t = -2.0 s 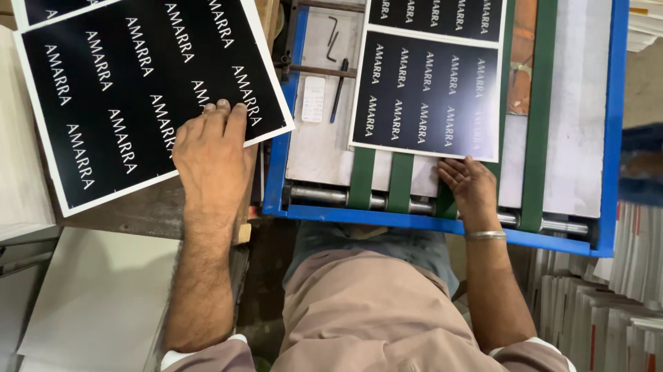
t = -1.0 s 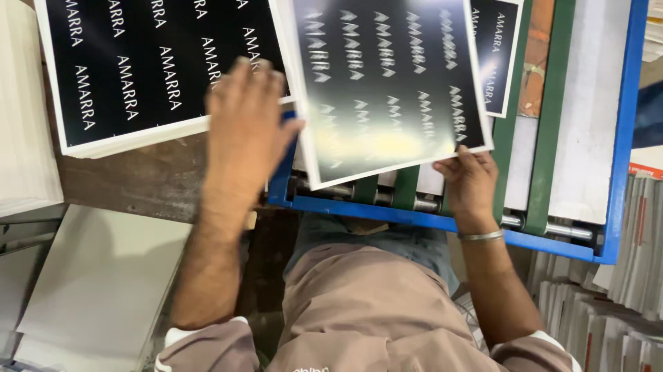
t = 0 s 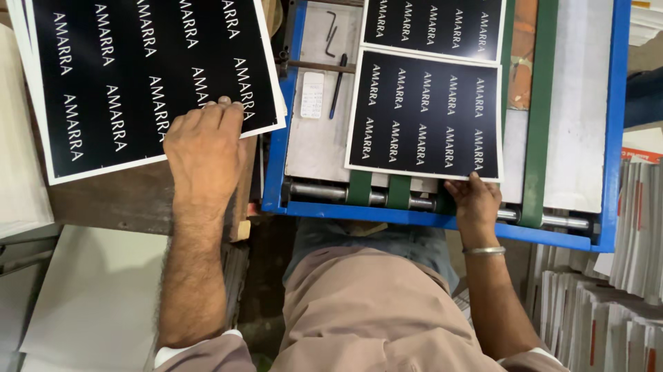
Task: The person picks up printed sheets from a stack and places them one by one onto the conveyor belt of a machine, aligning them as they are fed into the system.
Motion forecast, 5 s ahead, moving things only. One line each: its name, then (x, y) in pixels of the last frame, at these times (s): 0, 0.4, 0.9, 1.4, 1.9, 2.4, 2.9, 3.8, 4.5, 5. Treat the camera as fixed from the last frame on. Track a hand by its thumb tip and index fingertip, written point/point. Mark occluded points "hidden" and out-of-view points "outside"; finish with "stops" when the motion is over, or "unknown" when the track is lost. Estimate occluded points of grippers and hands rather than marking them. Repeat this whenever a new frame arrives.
black AMARRA printed sheet: (425, 114) (424, 95) (422, 19) (422, 19) (422, 19) (422, 19) (422, 19) hidden hidden hidden
black AMARRA printed sheet: (151, 72) (149, 74) (158, 85) (348, 106) (421, 140) (420, 117) outside stops
black AMARRA printed sheet: hidden hidden hidden (133, 75) (146, 77) (149, 82) (149, 79) (396, 74) (422, 143) (424, 115)
black AMARRA printed sheet: hidden hidden hidden hidden hidden hidden hidden (145, 78) (158, 79) (154, 78)
left hand: (237, 127)/(236, 107) (237, 122)/(233, 105) (250, 130)/(246, 104) (311, 155)/(296, 116) (241, 123)/(245, 98) (248, 127)/(248, 115) (251, 136)/(250, 110) (289, 150)/(272, 113) (246, 128)/(246, 110) (250, 134)/(245, 111)
right hand: (474, 173)/(469, 174) (475, 159)/(463, 159) (430, 167)/(418, 157) (451, 146)/(448, 146) (480, 195)/(476, 196) (477, 177)/(472, 180) (474, 175)/(465, 174) (469, 140)/(470, 144) (472, 208)/(471, 204) (470, 174)/(466, 173)

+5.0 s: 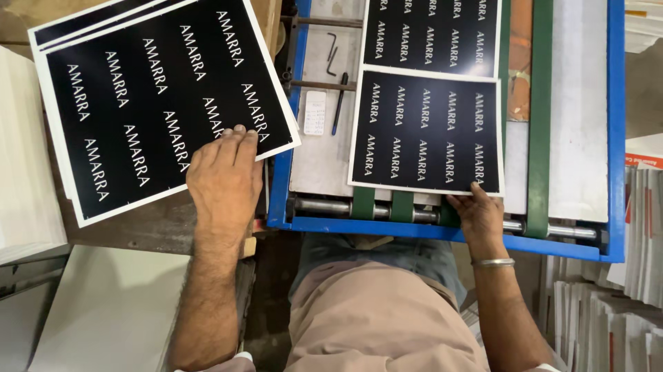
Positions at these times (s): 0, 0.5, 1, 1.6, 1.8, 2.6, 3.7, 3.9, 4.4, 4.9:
black AMARRA printed sheet: (427, 131) (428, 49) (428, 49) (428, 49) (428, 49) (428, 49) (428, 49) (428, 49) hidden hidden
black AMARRA printed sheet: (166, 105) (162, 105) (275, 129) (444, 129) (435, 157) (428, 126) (435, 41) stops
black AMARRA printed sheet: hidden hidden (108, 114) (156, 105) (161, 105) (165, 111) (250, 126) (301, 125) (435, 144) (426, 143)
black AMARRA printed sheet: hidden hidden hidden hidden hidden hidden (69, 156) (69, 156) (152, 122) (174, 112)
left hand: (257, 153)/(252, 131) (248, 154)/(246, 126) (360, 193)/(360, 162) (249, 142)/(251, 115) (250, 143)/(255, 122) (253, 147)/(249, 125) (327, 193)/(324, 156) (336, 196)/(327, 159) (241, 154)/(239, 125) (244, 154)/(245, 133)
right hand: (476, 184)/(471, 182) (474, 191)/(465, 187) (386, 175)/(372, 169) (502, 186)/(501, 189) (489, 217)/(487, 214) (473, 177)/(467, 177) (369, 183)/(356, 171) (422, 167)/(414, 161) (490, 199)/(493, 196) (476, 197)/(474, 199)

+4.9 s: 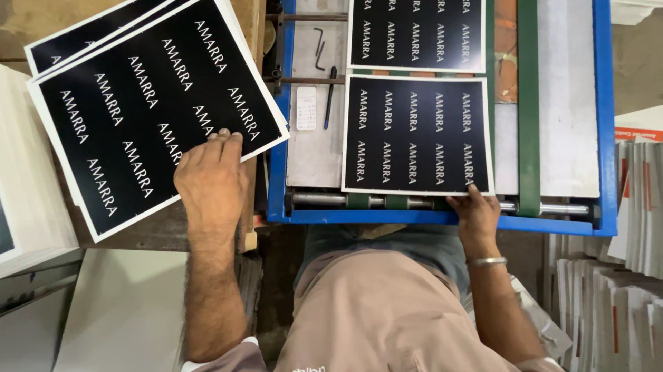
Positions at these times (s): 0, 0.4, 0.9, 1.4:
black AMARRA printed sheet: (417, 134) (415, 110) (412, 89) (416, 77)
black AMARRA printed sheet: (157, 116) (150, 120) (136, 137) (169, 150)
left hand: (236, 155)/(236, 134) (235, 156)/(234, 135) (241, 163)/(233, 135) (273, 148)/(276, 127)
right hand: (471, 185)/(469, 187) (464, 159)/(458, 160) (463, 145)/(453, 146) (411, 164)/(400, 154)

